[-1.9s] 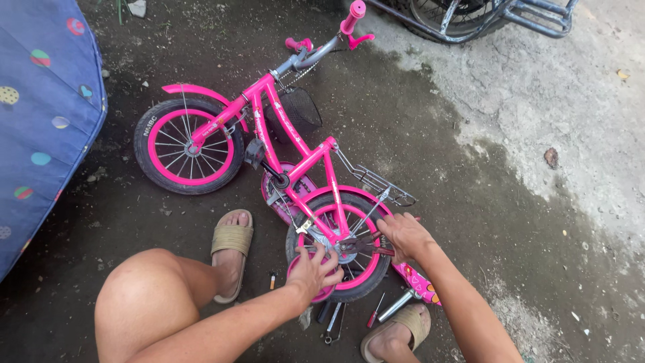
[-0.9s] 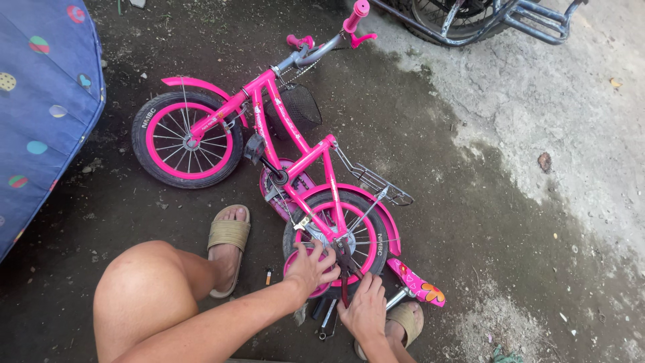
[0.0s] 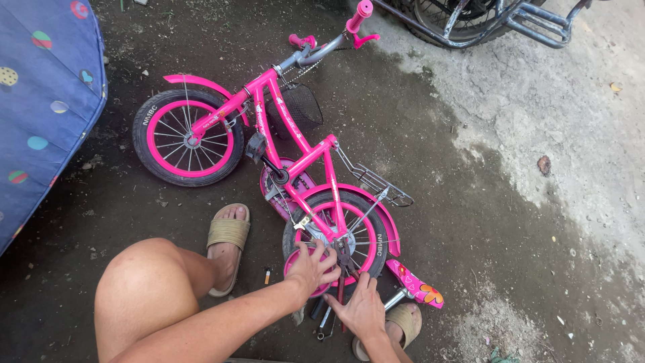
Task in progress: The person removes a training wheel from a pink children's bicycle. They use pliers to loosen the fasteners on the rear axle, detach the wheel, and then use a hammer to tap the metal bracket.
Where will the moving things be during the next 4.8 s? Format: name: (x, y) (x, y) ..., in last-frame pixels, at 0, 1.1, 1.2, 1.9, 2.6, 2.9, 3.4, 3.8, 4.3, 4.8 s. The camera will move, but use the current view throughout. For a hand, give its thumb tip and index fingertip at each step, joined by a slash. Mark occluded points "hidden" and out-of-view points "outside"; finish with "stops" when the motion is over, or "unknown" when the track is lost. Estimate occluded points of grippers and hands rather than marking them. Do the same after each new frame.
red-handled pliers: (346, 265) (358, 248) (357, 252) (347, 263) (359, 248) (349, 261) (348, 262) (360, 244) (348, 260) (348, 261)
right hand: (326, 298)/(361, 274) (384, 274)/(380, 236) (377, 286)/(380, 242) (344, 300)/(368, 275) (385, 272)/(381, 234) (345, 304)/(377, 274) (346, 298)/(369, 274) (384, 262)/(374, 229) (344, 299)/(372, 268) (345, 297)/(370, 274)

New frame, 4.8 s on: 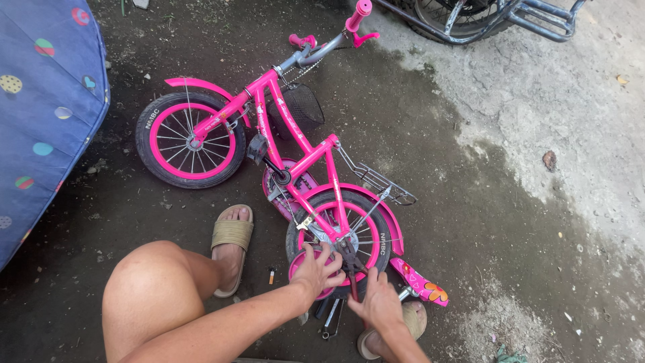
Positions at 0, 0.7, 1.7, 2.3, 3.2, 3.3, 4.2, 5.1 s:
red-handled pliers: (352, 262) (361, 248) (359, 250) (356, 256) (362, 246) (363, 244) (354, 263) (361, 251)
right hand: (350, 298)/(374, 275) (387, 269)/(382, 236) (387, 276)/(379, 241) (361, 293)/(380, 259) (396, 270)/(377, 233) (396, 264)/(373, 228) (351, 301)/(374, 274) (381, 283)/(385, 246)

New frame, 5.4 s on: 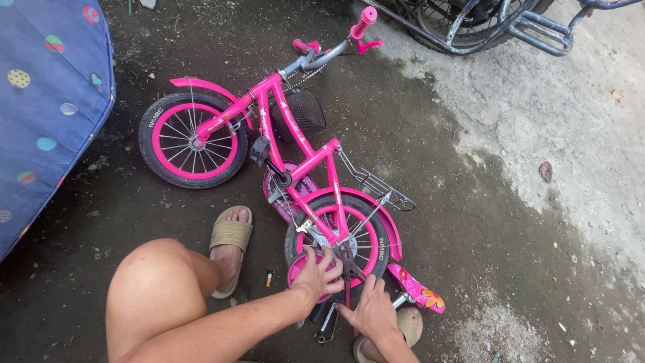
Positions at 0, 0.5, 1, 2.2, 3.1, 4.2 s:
red-handled pliers: (350, 267) (354, 262) (361, 247) (359, 247) (353, 263) (353, 264)
right hand: (337, 308)/(369, 280) (366, 300)/(375, 259) (394, 262)/(377, 229) (390, 259)/(371, 229) (362, 303)/(374, 265) (361, 305)/(377, 265)

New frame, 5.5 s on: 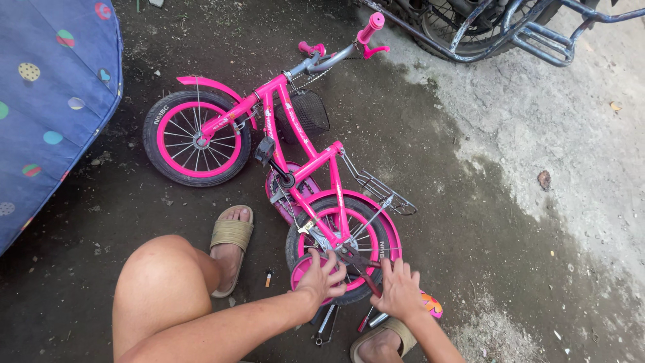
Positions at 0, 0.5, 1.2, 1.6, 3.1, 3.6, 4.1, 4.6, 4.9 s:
red-handled pliers: (359, 262) (362, 250) (359, 259) (350, 270) (354, 267) (354, 266) (361, 246) (352, 266) (357, 262)
right hand: (374, 299)/(385, 259) (392, 267)/(380, 232) (374, 290)/(383, 250) (338, 311)/(370, 281) (352, 310)/(379, 276) (362, 304)/(375, 272) (393, 258)/(379, 227) (353, 303)/(376, 272) (372, 295)/(379, 258)

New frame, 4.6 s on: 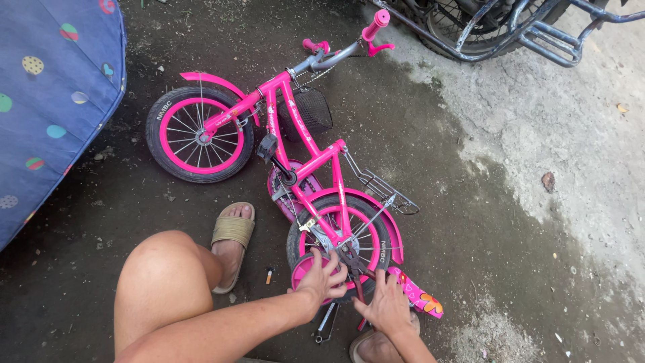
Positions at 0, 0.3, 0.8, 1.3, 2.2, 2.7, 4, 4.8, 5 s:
red-handled pliers: (354, 265) (359, 262) (362, 241) (358, 265) (363, 250) (349, 269) (380, 245) (364, 236) (361, 235)
pink training wheel: (315, 280) (316, 281) (316, 280) (316, 281) (316, 281) (313, 282) (329, 280) stops
left hand: (286, 294)/(347, 286) (285, 295)/(346, 287) (285, 296)/(347, 286) (284, 296)/(345, 288) (286, 295)/(346, 288) (284, 296)/(343, 288) (387, 260)/(372, 256) (358, 215)/(354, 216) (348, 234)/(353, 216)
right hand: (354, 303)/(378, 273) (374, 295)/(381, 258) (389, 250)/(377, 222) (366, 302)/(381, 272) (392, 269)/(387, 236) (341, 308)/(368, 287) (360, 263)/(370, 246) (353, 245)/(354, 232) (347, 245)/(346, 236)

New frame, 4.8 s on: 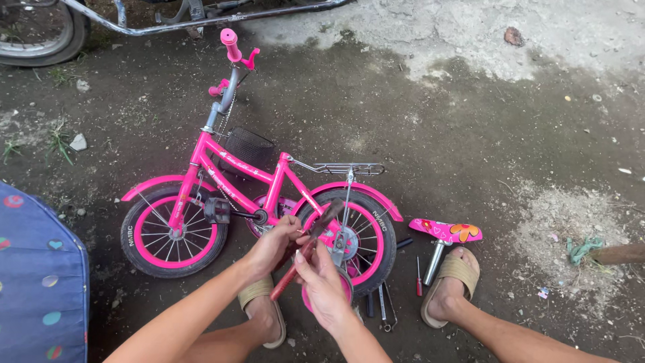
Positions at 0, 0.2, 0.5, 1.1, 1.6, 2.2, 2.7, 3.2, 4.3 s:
red-handled pliers: (311, 240) (313, 239) (306, 236) (308, 241) (309, 246) (307, 242) (312, 240) (313, 249) (312, 253)
left hand: (296, 226)/(297, 228) (300, 247)/(299, 227) (296, 240)/(309, 228) (301, 239)/(308, 228) (305, 237)/(318, 231) (287, 249)/(307, 219) (286, 247)/(307, 223) (290, 270)/(300, 229) (295, 278)/(301, 241)
right hand: (299, 258)/(298, 244) (300, 259)/(301, 249) (300, 265)/(297, 244) (366, 279)/(359, 278) (334, 253)/(334, 228) (336, 251)/(334, 230) (365, 281)/(391, 260) (361, 279)/(351, 278) (344, 282)/(345, 274)

